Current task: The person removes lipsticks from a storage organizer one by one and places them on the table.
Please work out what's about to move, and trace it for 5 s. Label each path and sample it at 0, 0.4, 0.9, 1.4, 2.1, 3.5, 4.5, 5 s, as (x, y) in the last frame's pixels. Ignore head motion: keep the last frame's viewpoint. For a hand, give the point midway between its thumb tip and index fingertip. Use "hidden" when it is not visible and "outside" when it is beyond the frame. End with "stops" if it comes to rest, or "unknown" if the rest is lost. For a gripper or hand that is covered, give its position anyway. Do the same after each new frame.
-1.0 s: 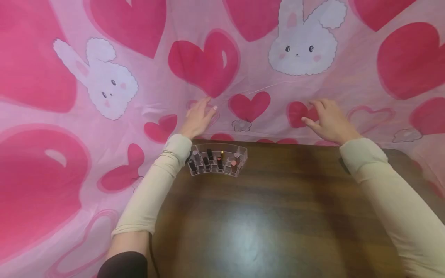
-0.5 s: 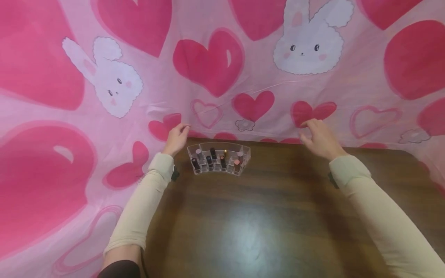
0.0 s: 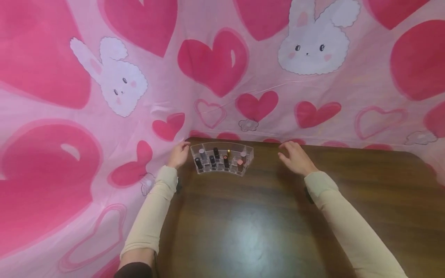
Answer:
pink lipstick with shiny round cap: (243, 157) (243, 157) (243, 157) (243, 157) (243, 157) (246, 160) (249, 162) (250, 163)
left hand: (187, 144) (185, 148) (188, 147) (192, 150) (194, 153) (198, 154) (200, 155) (202, 154)
right hand: (280, 152) (262, 159) (253, 156) (249, 158) (250, 158) (253, 159) (255, 155) (257, 155)

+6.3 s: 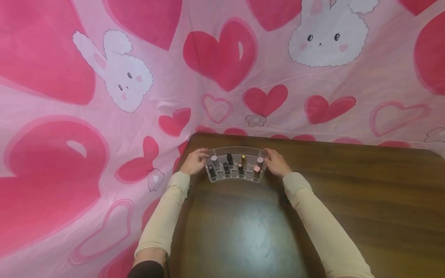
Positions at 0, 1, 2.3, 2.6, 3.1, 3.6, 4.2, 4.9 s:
clear acrylic lipstick organizer: (236, 164) (238, 166) (243, 168) (245, 169) (247, 169) (250, 171) (252, 172) (254, 173)
pink lipstick with shiny round cap: (259, 162) (263, 165) (269, 167) (270, 168) (273, 169) (276, 170) (280, 172) (282, 173)
left hand: (207, 159) (208, 163) (213, 165) (214, 166) (217, 167) (220, 168) (223, 169) (224, 170)
right hand: (265, 154) (268, 155) (274, 157) (275, 158) (277, 159) (280, 160) (284, 162) (285, 163)

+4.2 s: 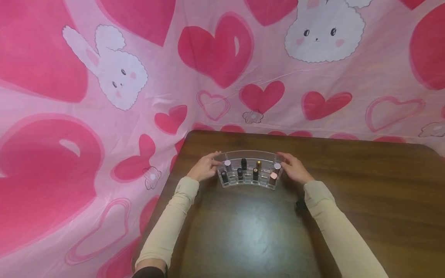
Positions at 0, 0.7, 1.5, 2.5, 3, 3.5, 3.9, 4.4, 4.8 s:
clear acrylic lipstick organizer: (250, 169) (252, 170) (255, 172) (259, 175) (260, 176) (262, 179) stops
pink lipstick with shiny round cap: (277, 168) (279, 170) (282, 172) (288, 177) (289, 178) (292, 182) (293, 185) stops
left hand: (220, 166) (222, 167) (225, 168) (228, 171) (230, 173) (232, 174) (233, 176) (232, 178) (235, 166)
right hand: (281, 158) (282, 159) (286, 161) (291, 165) (294, 166) (297, 169) (299, 173) stops

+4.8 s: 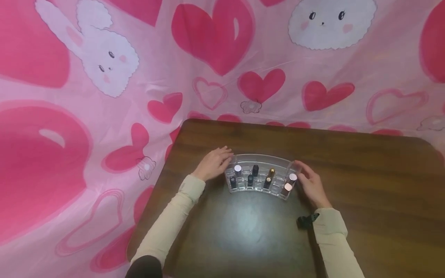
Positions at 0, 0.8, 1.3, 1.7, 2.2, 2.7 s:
left hand: (232, 159) (240, 154) stops
right hand: (299, 167) (299, 167) (299, 168) (304, 174) (296, 177) (294, 180)

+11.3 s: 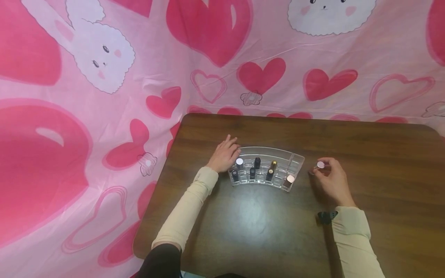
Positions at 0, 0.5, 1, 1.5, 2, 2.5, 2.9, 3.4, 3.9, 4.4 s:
right hand: (319, 168) (319, 168) (318, 168) (318, 167) (317, 167) (318, 167) (319, 164) (323, 159) (320, 158) (307, 166)

